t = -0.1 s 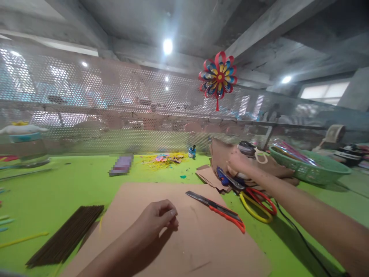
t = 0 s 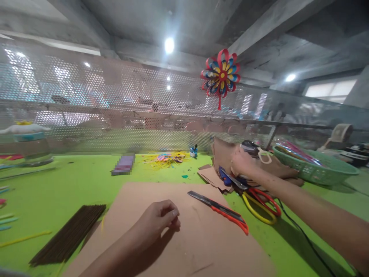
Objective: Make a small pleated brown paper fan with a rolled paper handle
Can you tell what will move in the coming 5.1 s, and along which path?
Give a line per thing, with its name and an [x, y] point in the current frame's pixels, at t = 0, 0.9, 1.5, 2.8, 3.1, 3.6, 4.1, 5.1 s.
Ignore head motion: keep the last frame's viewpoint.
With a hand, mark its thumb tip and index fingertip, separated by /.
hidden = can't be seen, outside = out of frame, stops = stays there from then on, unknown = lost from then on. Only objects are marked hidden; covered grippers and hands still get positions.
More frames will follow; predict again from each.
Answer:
small tan paper piece: [210, 175] [210, 175] [210, 174] [206, 174] [207, 174] [212, 175] [200, 162] [185, 257]
blue glue gun: [225, 177] [225, 177] [225, 177] hidden [229, 164] [227, 167] [224, 173] [230, 181]
left hand: [180, 214]/[178, 220] [183, 222]/[182, 222] [204, 188]/[207, 180] [193, 179]/[195, 177] [200, 177]/[200, 170] [210, 185]/[210, 177] [199, 163]/[207, 156] [186, 236]/[188, 240]
right hand: [229, 161]/[229, 155] [220, 168]/[218, 168] [214, 186]/[209, 180] [218, 172]/[219, 166] [225, 164]/[227, 159] [223, 166]/[225, 161] [220, 172]/[222, 166] outside/[194, 269]

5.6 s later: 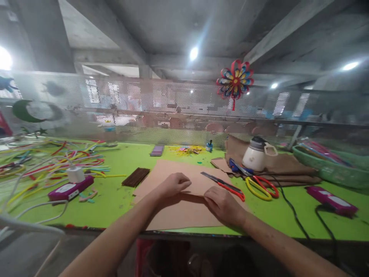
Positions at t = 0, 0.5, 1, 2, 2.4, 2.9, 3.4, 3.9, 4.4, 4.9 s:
pleated dark brown paper: [136, 177] [134, 177] [132, 177] [159, 150] [183, 163] [187, 172] [187, 189] [179, 193] [180, 192] [181, 199]
small tan paper piece: [195, 189] [193, 194] [192, 194] [191, 193] [199, 196] [199, 196] [199, 196] [199, 196] [194, 195] [195, 201]
thin yellow string: hidden hidden hidden [134, 197] [184, 177] [209, 174] [209, 191] [202, 191] [196, 190] [197, 193]
right hand: [207, 198]/[205, 204] [209, 202]/[206, 206] [208, 202]/[205, 206] [207, 203]/[204, 206] [199, 167]/[199, 149] [225, 174]/[229, 185] [229, 189]/[230, 197] [222, 191]/[218, 190] [203, 205]/[202, 208] [206, 207]/[208, 213]

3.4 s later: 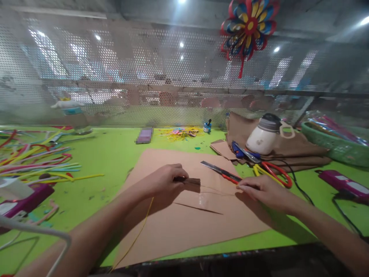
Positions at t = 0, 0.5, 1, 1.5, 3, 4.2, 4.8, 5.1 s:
pleated dark brown paper: [183, 183] [174, 187] [175, 187] [177, 196] [173, 206] [175, 206] [177, 210] [177, 210]
small tan paper piece: [201, 199] [201, 199] [194, 196] [195, 205] [181, 209] [190, 211] [187, 211] [187, 212]
thin yellow string: [212, 189] [203, 190] [196, 189] [197, 194] hidden [188, 205] stops
left hand: [182, 183]/[188, 184] [167, 188]/[171, 190] [169, 190]/[175, 189] [173, 197]/[174, 202] [174, 204]/[177, 213] [180, 207]/[179, 213] [178, 208]/[180, 215] [180, 211]/[182, 214]
right hand: [238, 187]/[238, 195] [230, 191]/[224, 189] [206, 209]/[205, 211] [210, 212]/[213, 220] [191, 211]/[184, 208] [201, 215]/[202, 215] [198, 219]/[192, 219] [196, 217]/[191, 216]

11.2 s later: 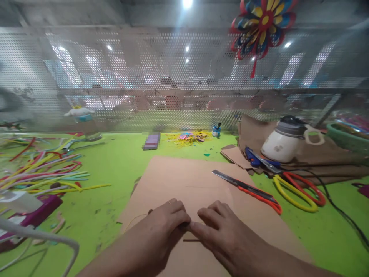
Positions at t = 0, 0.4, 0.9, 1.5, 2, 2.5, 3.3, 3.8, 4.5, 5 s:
small tan paper piece: [191, 236] [191, 236] [198, 233] [198, 227] [196, 233] [195, 229] [194, 226] [193, 233] [193, 234] [191, 227]
thin yellow string: hidden hidden [198, 227] [198, 224] [199, 226] [137, 222] [136, 222] [198, 226] [198, 224] [134, 224]
left hand: [185, 225]/[188, 236] [181, 239]/[187, 237] [191, 231]/[192, 237] [189, 225]/[195, 232] [186, 225]/[191, 236] [183, 232]/[191, 236] [189, 223]/[191, 232] [187, 224]/[192, 234] [188, 222]/[195, 230] [183, 222]/[191, 234]
right hand: [207, 240]/[190, 231] [206, 241]/[189, 231] [208, 239]/[202, 232] [210, 228]/[211, 238] [212, 238]/[206, 239] [210, 228]/[205, 236] [200, 226]/[203, 237] [202, 234]/[203, 245] [200, 235]/[205, 250] [198, 225]/[199, 238]

